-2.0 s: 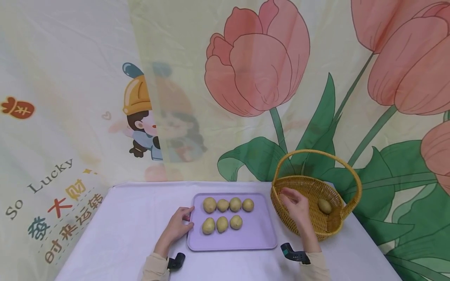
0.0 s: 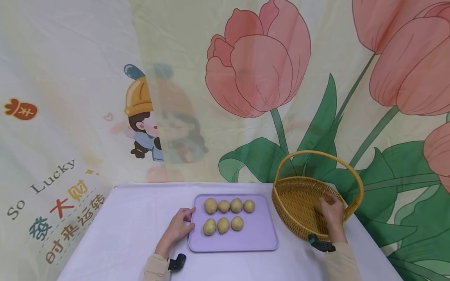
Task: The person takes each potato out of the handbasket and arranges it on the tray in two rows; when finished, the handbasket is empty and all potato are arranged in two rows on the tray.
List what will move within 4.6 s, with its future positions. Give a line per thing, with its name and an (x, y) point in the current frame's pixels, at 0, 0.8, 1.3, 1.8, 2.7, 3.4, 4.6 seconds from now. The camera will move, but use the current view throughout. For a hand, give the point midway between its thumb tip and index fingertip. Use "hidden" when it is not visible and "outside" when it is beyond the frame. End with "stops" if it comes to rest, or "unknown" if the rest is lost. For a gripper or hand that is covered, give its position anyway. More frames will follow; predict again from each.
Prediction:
yellow-brown potato: (321, 207) (315, 210) (313, 209) (309, 206) (306, 202) (302, 205) (292, 207)
right hand: (324, 195) (314, 204) (313, 204) (311, 201) (308, 200) (304, 203) (293, 205)

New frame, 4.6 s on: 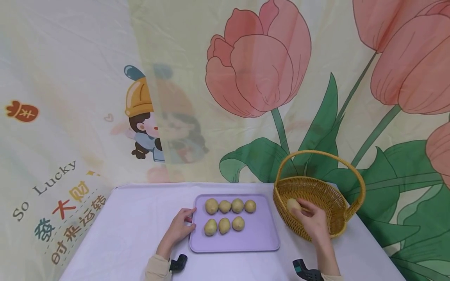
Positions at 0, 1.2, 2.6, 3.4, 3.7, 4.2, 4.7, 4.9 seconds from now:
yellow-brown potato: (293, 207) (279, 212) (271, 221) (262, 225) (260, 226) stops
right hand: (294, 205) (280, 211) (272, 219) (263, 223) (260, 224) stops

